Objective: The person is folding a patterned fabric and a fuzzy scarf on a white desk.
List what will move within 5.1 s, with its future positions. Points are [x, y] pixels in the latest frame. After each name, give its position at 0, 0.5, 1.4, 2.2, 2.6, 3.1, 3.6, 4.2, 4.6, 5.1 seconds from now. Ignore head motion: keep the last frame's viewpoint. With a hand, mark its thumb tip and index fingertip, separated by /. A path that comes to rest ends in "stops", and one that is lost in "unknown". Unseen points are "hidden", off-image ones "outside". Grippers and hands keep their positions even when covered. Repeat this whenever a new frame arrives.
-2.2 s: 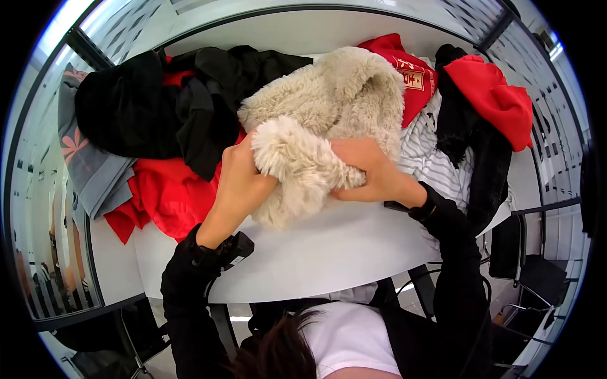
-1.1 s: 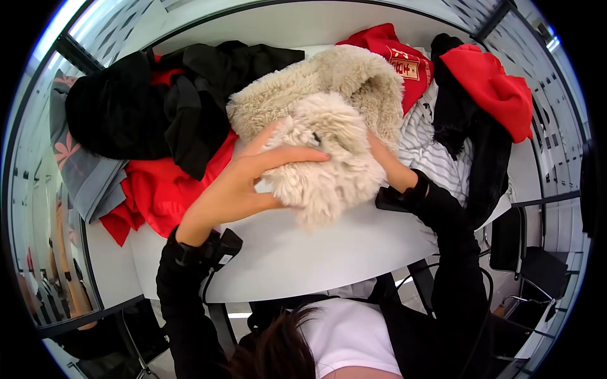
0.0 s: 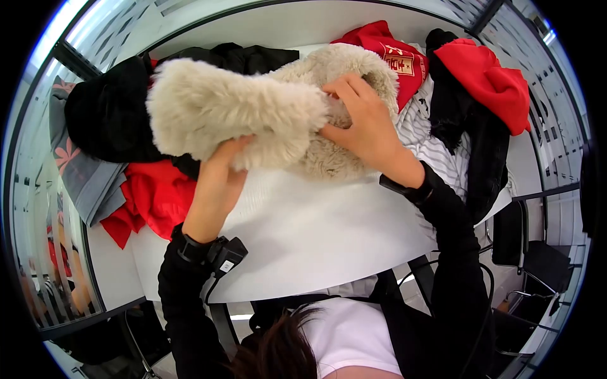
beige fuzzy scarf: [280, 112] [306, 119] [312, 124] [298, 132] [300, 135] [298, 143] [302, 124] [295, 128] [298, 147] [306, 132]
left hand: [241, 144]/[245, 130] [254, 143]/[241, 123] [270, 164]/[277, 149] [286, 166]/[277, 131] [277, 165]/[267, 124] [268, 157]/[266, 119] [279, 164]/[273, 143] [272, 166]/[277, 143] [261, 173]/[270, 130] [300, 179]/[276, 128]
right hand: [325, 124]/[327, 96] [333, 133]/[329, 123] [330, 148]/[311, 127] [309, 161]/[310, 151] [318, 151]/[304, 133] [334, 174]/[306, 135] [311, 145]/[310, 105] [316, 170]/[299, 140] [322, 180]/[316, 152] [309, 169]/[310, 114]

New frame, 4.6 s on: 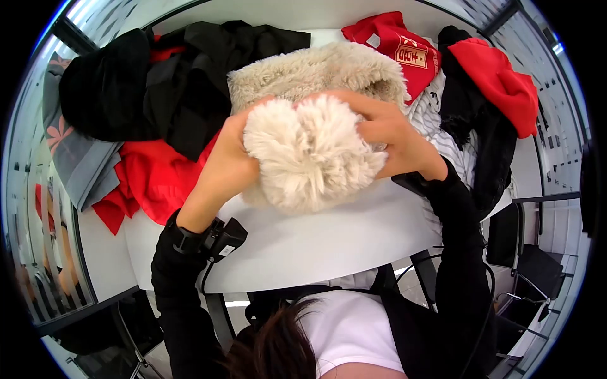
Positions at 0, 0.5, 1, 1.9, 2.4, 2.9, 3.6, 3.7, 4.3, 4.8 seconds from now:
beige fuzzy scarf: [315, 128] [324, 113] [313, 140] [329, 129] [330, 125] [331, 118] [329, 143] [329, 146] [293, 126] [320, 137]
left hand: [272, 154]/[284, 109] [315, 163]/[292, 106] [275, 123]/[252, 105] [312, 187]/[318, 180] [318, 173]/[312, 165] [305, 178]/[300, 133] [293, 181]/[307, 142] [287, 179]/[305, 141] [220, 117]/[206, 75] [266, 168]/[291, 139]
right hand: [339, 165]/[336, 134] [324, 153]/[329, 94] [327, 184]/[308, 124] [339, 142]/[346, 101] [337, 128]/[347, 93] [334, 180]/[336, 180] [357, 170]/[327, 139] [349, 173]/[322, 139] [337, 150]/[322, 115] [324, 171]/[318, 133]

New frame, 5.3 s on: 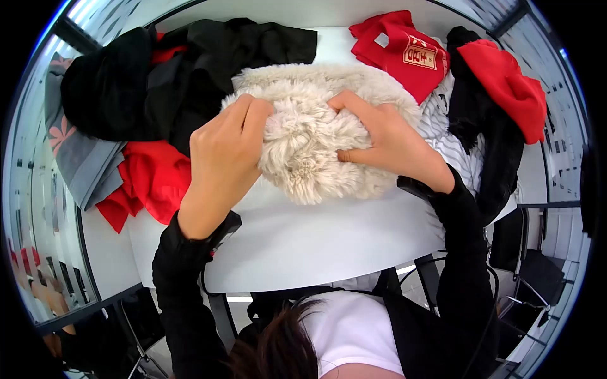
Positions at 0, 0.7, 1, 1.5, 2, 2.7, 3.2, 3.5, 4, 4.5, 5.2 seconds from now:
beige fuzzy scarf: [313, 128] [312, 128] [315, 129] [269, 104] [305, 120] [257, 82] [314, 122] [315, 126] [282, 101] [248, 82] [233, 123]
left hand: [267, 129]/[265, 114] [256, 119]/[286, 86] [258, 132]/[271, 100] [159, 103]/[149, 71] [262, 147]/[296, 100] [107, 97]/[101, 79] [293, 168]/[319, 108] [290, 146]/[317, 102] [210, 109]/[204, 77] [100, 76]/[92, 75] [50, 126]/[44, 130]
right hand: [337, 150]/[334, 108] [340, 155]/[333, 113] [348, 145]/[340, 101] [355, 126]/[349, 80] [336, 155]/[331, 101] [383, 108]/[377, 60] [341, 151]/[328, 120] [355, 154]/[331, 125] [381, 111]/[369, 87] [408, 73]/[413, 42] [450, 66]/[455, 45]

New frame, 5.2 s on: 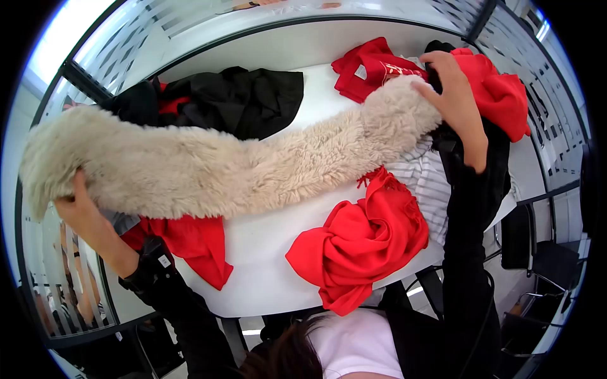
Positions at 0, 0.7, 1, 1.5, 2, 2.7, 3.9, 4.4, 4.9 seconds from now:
beige fuzzy scarf: [232, 172] [237, 175] [238, 177] [233, 180] [215, 197] [311, 176] [317, 160] [286, 174] [290, 195]
red fringed scarf: [362, 243] [379, 201] [466, 62] [459, 74] stops
left hand: [74, 168]/[66, 170] [123, 141]/[108, 142] [120, 144]/[106, 149] [94, 154]/[85, 151] [76, 212]/[62, 206] [262, 241]/[263, 187] [295, 194]/[267, 157] [250, 207]/[215, 176] [266, 273]/[281, 239]
right hand: [419, 88]/[422, 67] [411, 184]/[396, 169] [488, 40]/[496, 22] [392, 151]/[394, 113] [391, 108]/[378, 84] [364, 141]/[357, 115] [349, 172]/[355, 160] [336, 200]/[309, 165] [340, 135]/[334, 121]

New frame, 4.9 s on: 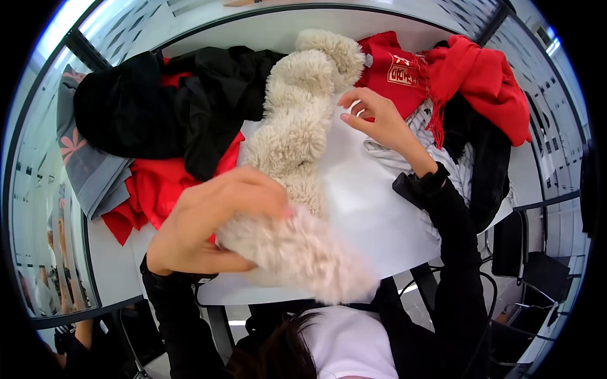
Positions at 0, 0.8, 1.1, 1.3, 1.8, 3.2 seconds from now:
beige fuzzy scarf: [296, 166] [296, 120] stops
left hand: [262, 254]/[283, 213] [263, 209]/[281, 190] [281, 226]/[295, 206] [288, 229]/[291, 205] [283, 212]/[294, 195] [284, 198]/[283, 173]
right hand: [345, 119]/[340, 104] [331, 47]/[312, 24] [351, 208]/[325, 185] [333, 240]/[314, 210] [322, 201]/[316, 189] [327, 192]/[316, 170]

